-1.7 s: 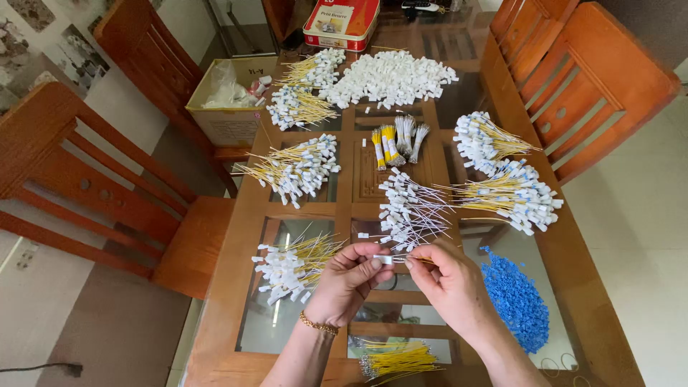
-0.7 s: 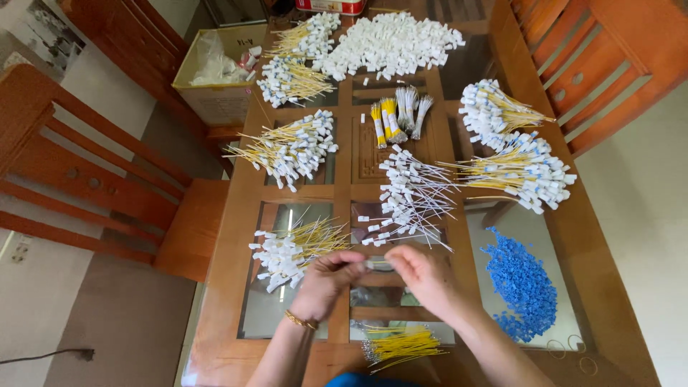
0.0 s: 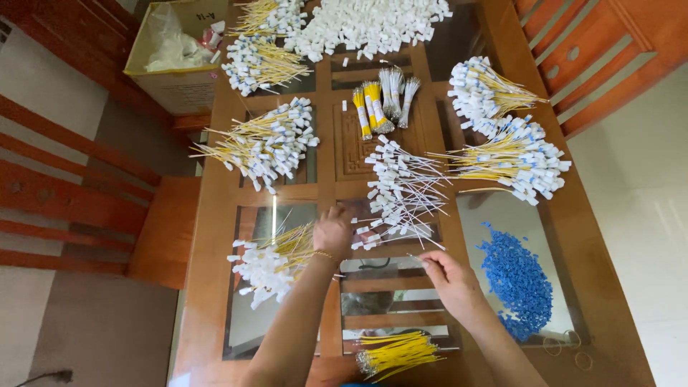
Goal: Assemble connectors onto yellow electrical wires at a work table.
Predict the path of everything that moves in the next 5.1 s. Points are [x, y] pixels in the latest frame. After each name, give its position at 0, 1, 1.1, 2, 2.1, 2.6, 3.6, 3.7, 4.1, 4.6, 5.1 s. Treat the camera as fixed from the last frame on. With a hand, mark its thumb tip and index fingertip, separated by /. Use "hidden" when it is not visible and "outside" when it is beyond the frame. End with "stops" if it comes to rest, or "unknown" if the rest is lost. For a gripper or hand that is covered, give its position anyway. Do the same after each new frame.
white connector with white wire: [353, 220] [371, 271] [374, 277] [377, 294] [346, 290] hidden hidden hidden hidden hidden hidden
white connector with white wire: hidden hidden hidden hidden hidden hidden [363, 255] [372, 275] [383, 306] [388, 310] [389, 311]
few yellow wires: [419, 257] [403, 296] [408, 303] [392, 314] [366, 301] hidden hidden hidden hidden hidden hidden
small bunch of yellow wires: hidden hidden hidden hidden hidden hidden [420, 278] [415, 286] [421, 311] stops
left hand: [349, 235]/[350, 215] [366, 298]/[369, 280] [371, 308]/[375, 287] [369, 310]/[371, 298] [343, 301]/[346, 298] [282, 279]/[280, 271] [366, 265]/[367, 255] [372, 286]/[372, 277] [377, 309]/[385, 299] stops
right hand: [427, 268]/[422, 261] [403, 302]/[404, 300] [409, 306]/[410, 309] [386, 316]/[387, 319] [379, 308]/[374, 298] [369, 351]/[374, 351] [418, 285]/[412, 279] [407, 292]/[405, 290] [406, 317]/[401, 318] [410, 325]/[408, 326] [409, 318]/[408, 320]

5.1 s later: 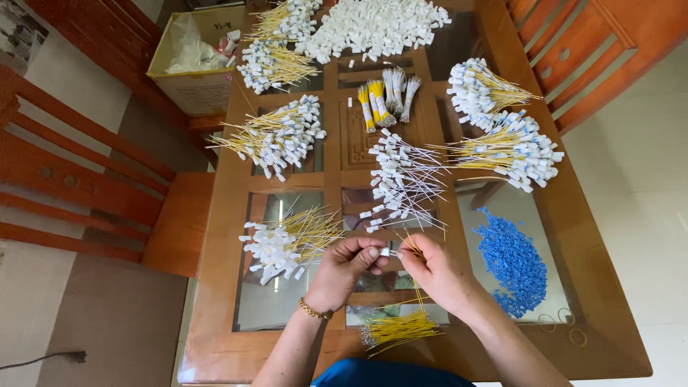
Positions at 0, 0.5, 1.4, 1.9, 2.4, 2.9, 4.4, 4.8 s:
white connector with white wire: [386, 252] [360, 255] hidden hidden hidden hidden hidden hidden
white connector with white wire: hidden hidden [375, 215] [367, 239] [370, 253] [373, 256] hidden hidden
small bunch of yellow wires: [414, 250] [390, 247] [439, 238] [405, 236] [406, 253] [407, 257] [437, 237] [432, 234]
left hand: [375, 252]/[382, 246] [353, 257]/[357, 249] [372, 228]/[370, 224] [366, 240]/[364, 235] [356, 250]/[362, 244] [360, 253]/[365, 248] [310, 228]/[308, 220] [364, 217]/[358, 215]
right hand: [403, 257]/[403, 258] [393, 259]/[384, 255] [423, 245]/[421, 240] [395, 242]/[392, 237] [394, 262]/[391, 259] [395, 266]/[392, 262] [430, 245]/[431, 240] [428, 237]/[423, 236]

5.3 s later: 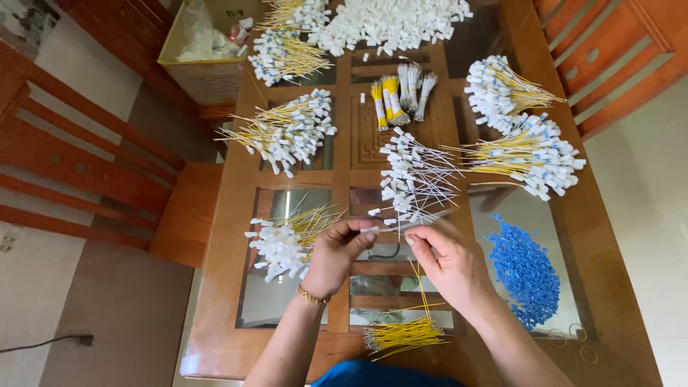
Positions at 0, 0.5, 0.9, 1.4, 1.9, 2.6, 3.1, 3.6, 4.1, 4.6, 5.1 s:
white connector with white wire: [371, 230] [383, 252] [387, 258] [385, 257] [391, 260] [274, 249] hidden hidden hidden hidden hidden
white connector with white wire: [374, 212] [374, 212] [374, 212] [374, 212] [374, 212] [374, 212] [374, 212] [368, 205] [375, 208] [384, 213] [380, 243]
small bunch of yellow wires: [414, 238] [406, 258] [406, 261] [402, 260] hidden hidden hidden hidden hidden hidden hidden
small bunch of yellow wires: hidden hidden hidden hidden hidden [393, 277] [382, 295] [456, 235] [462, 235] [435, 221] [417, 244]
left hand: [379, 234]/[376, 225] [376, 254]/[380, 241] [385, 260]/[386, 244] [379, 258]/[383, 248] [385, 259]/[387, 251] [283, 249]/[284, 244] [328, 236]/[331, 227] [360, 214]/[361, 203] [375, 208]/[372, 202] [382, 216]/[378, 207] [373, 243]/[378, 234]
right hand: [409, 238]/[403, 237] [413, 255]/[409, 267] [411, 260]/[406, 266] [410, 260]/[410, 262] [402, 262]/[405, 265] [401, 283]/[406, 284] [391, 302]/[397, 300] [445, 245]/[461, 243] [461, 241]/[467, 245] [419, 223]/[416, 216] [403, 250]/[400, 245]

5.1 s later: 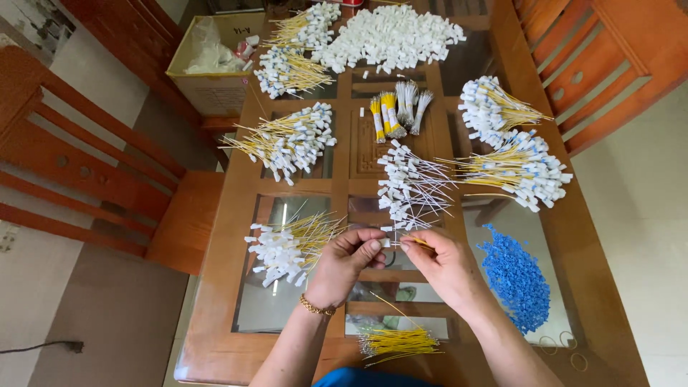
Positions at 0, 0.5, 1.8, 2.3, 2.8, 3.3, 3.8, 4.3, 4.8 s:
white connector with white wire: [384, 243] [391, 251] [380, 254] [272, 232] hidden hidden hidden hidden hidden
white connector with white wire: hidden hidden hidden hidden hidden [389, 189] [385, 237] [391, 255] [391, 257]
small bunch of yellow wires: [420, 243] [420, 250] [394, 250] [379, 299] [443, 250] [438, 222] [417, 238] [422, 253] [418, 253]
left hand: [377, 242]/[382, 234] [384, 248]/[389, 241] [371, 253]/[374, 247] [292, 244]/[290, 238] [382, 204]/[389, 191] [391, 195]/[393, 186] [375, 239]/[383, 229] [380, 255]/[391, 246] [380, 256]/[389, 249]
right hand: [406, 248]/[404, 244] [413, 251]/[407, 252] [392, 259]/[394, 261] [385, 302]/[392, 300] [442, 256]/[438, 253] [437, 227]/[435, 221] [406, 244]/[404, 235] [413, 263]/[413, 257] [409, 264]/[407, 264]

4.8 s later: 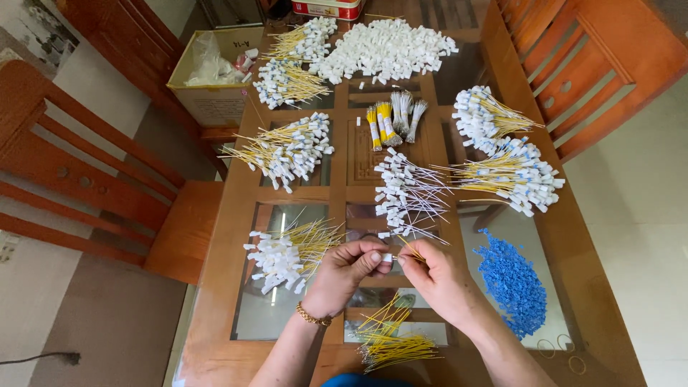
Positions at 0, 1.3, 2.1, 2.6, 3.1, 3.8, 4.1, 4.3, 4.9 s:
white connector with white wire: hidden hidden [371, 230] [374, 259] [385, 265] [384, 272] [279, 247] hidden hidden
small bunch of yellow wires: [414, 254] [439, 233] [417, 231] [401, 255] [410, 262] [393, 257] [425, 249] [438, 246] [441, 247]
left hand: [376, 257]/[385, 250] [388, 202]/[387, 193] [366, 234]/[370, 226] [373, 267]/[374, 255] [373, 267]/[378, 257] [371, 275]/[376, 266] [297, 247]/[297, 242] [287, 244]/[284, 234] [395, 216]/[399, 214]
right hand: [405, 264]/[403, 265] [436, 243]/[431, 240] [408, 245]/[401, 236] [405, 265]/[401, 260] [403, 271]/[406, 270] [396, 277]/[395, 275] [431, 253]/[426, 245] [449, 255]/[445, 252] [442, 255]/[439, 247]

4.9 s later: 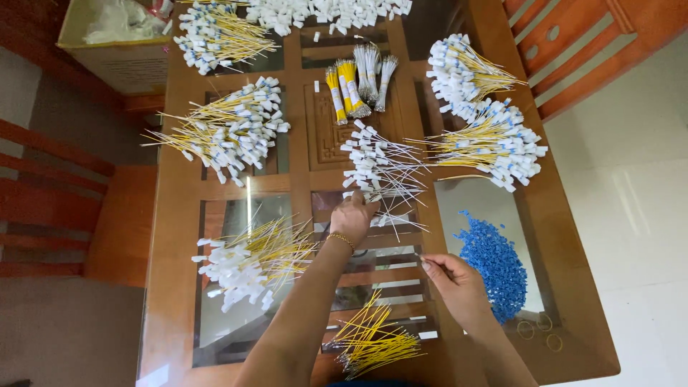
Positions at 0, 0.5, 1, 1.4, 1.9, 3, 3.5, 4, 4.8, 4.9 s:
white connector with white wire: hidden hidden [367, 247] [361, 306] [365, 317] [362, 319] [324, 293] [228, 265] hidden hidden
small bunch of yellow wires: [424, 259] [408, 256] [397, 279] [380, 319] [380, 325] [375, 332] hidden hidden hidden hidden
small bunch of yellow wires: hidden hidden hidden hidden hidden hidden hidden [360, 337] [393, 302] [387, 292]
left hand: [370, 214]/[374, 210] [361, 230]/[358, 230] [364, 254]/[370, 245] [349, 304]/[357, 288] [353, 304]/[359, 295] [354, 298]/[358, 295] [314, 285]/[317, 286] [247, 256]/[245, 256] [352, 232]/[354, 226] [352, 236]/[355, 227]
right hand: [425, 269]/[421, 259] [409, 266]/[407, 256] [404, 285]/[405, 278] [393, 318]/[392, 316] [388, 329]/[385, 324] [376, 324]/[380, 333] [357, 304]/[355, 295] [366, 341]/[366, 325] [387, 306]/[383, 299] [391, 298]/[386, 297]

